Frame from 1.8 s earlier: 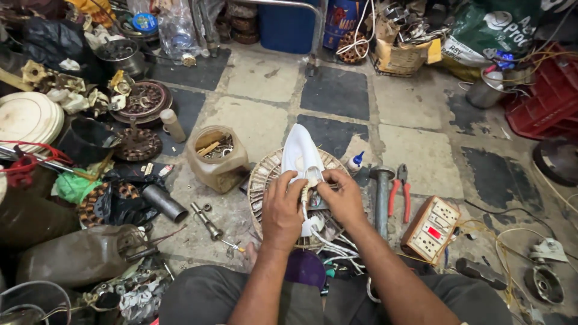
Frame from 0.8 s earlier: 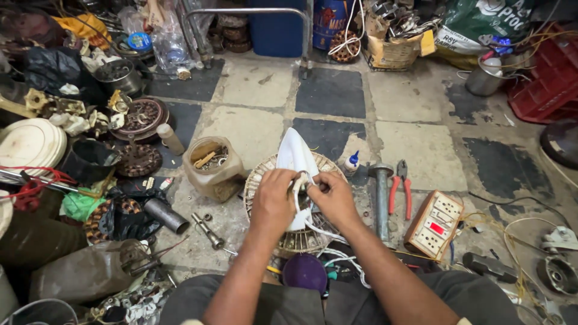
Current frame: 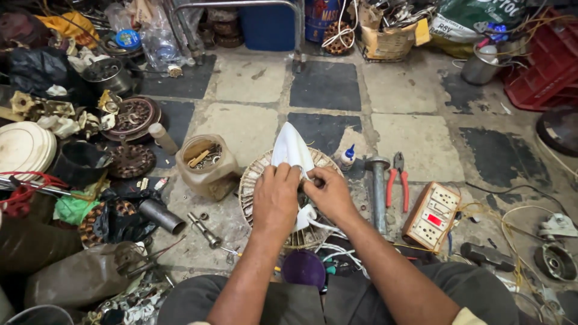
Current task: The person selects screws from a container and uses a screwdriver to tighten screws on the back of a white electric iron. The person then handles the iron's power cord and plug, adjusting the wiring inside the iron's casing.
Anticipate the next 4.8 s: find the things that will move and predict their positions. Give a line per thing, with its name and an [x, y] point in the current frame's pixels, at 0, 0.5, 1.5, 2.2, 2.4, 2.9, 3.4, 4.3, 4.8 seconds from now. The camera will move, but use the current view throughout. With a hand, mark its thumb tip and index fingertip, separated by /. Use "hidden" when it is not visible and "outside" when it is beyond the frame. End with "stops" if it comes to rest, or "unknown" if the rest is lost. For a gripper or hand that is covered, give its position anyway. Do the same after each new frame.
white electric iron: [293, 155] [292, 155] [294, 155] [278, 154] [280, 154] [284, 150] [283, 156] stops
white power cord with ribbed sleeve: [318, 225] [296, 194] [300, 197] [302, 198] [304, 197] [301, 194] [302, 199] [342, 218] [339, 217]
white plastic iron back cover: [305, 217] [302, 213] [312, 232] [311, 234] [314, 233] [313, 228] [319, 230] [320, 223] [311, 215]
left hand: [293, 186]/[297, 171] [297, 184]/[291, 172] [292, 188]/[286, 170] [285, 180]/[286, 168] [284, 183]/[287, 171] [285, 172]/[287, 163] [290, 177]/[291, 157] [296, 175]/[288, 155] [296, 177]/[288, 156]
right hand: [303, 181]/[305, 173] [300, 184]/[304, 176] [304, 184]/[307, 176] [299, 178]/[299, 170] [301, 178]/[302, 171] [299, 178]/[302, 170] [301, 185]/[300, 177] [344, 224]/[345, 207] [329, 218]/[335, 205]

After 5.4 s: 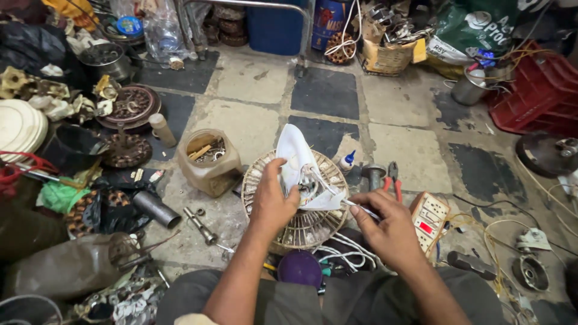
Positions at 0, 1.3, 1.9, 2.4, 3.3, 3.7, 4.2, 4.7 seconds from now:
white electric iron: [296, 160] [305, 167] [333, 217] [349, 217] [347, 227] [345, 221] [341, 213] [348, 209]
white power cord with ribbed sleeve: [363, 209] [332, 168] [372, 194] [379, 223] [367, 217] [367, 231] [369, 223] [378, 224]
left hand: [297, 188]/[285, 158] [317, 194]/[310, 189] [315, 208]/[305, 196] [329, 196]/[325, 187] [338, 217]/[330, 208] [331, 209]/[321, 205] [337, 215]/[325, 206] [350, 222]/[330, 192]
right hand: [355, 211]/[354, 201] [327, 166]/[321, 149] [352, 193]/[346, 185] [368, 232]/[370, 211] [358, 215]/[359, 199] [371, 237]/[371, 223] [356, 227]/[367, 214] [373, 227]/[370, 213]

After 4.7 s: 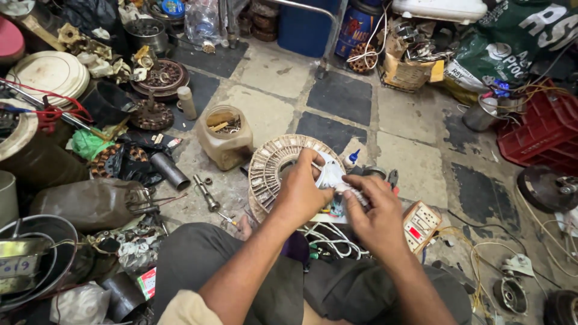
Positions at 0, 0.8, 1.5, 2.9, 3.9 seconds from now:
white power cord with ribbed sleeve: [352, 191] [346, 186] [345, 184] [347, 178] [329, 178]
left hand: [331, 192]/[318, 163] [332, 188]/[321, 165] [327, 191]/[315, 163] [321, 185]/[321, 154] [320, 186]/[317, 160]
right hand: [347, 194]/[347, 182] [334, 185]/[342, 179] [335, 193]/[338, 179] [349, 183]/[347, 170] [337, 187]/[333, 176]

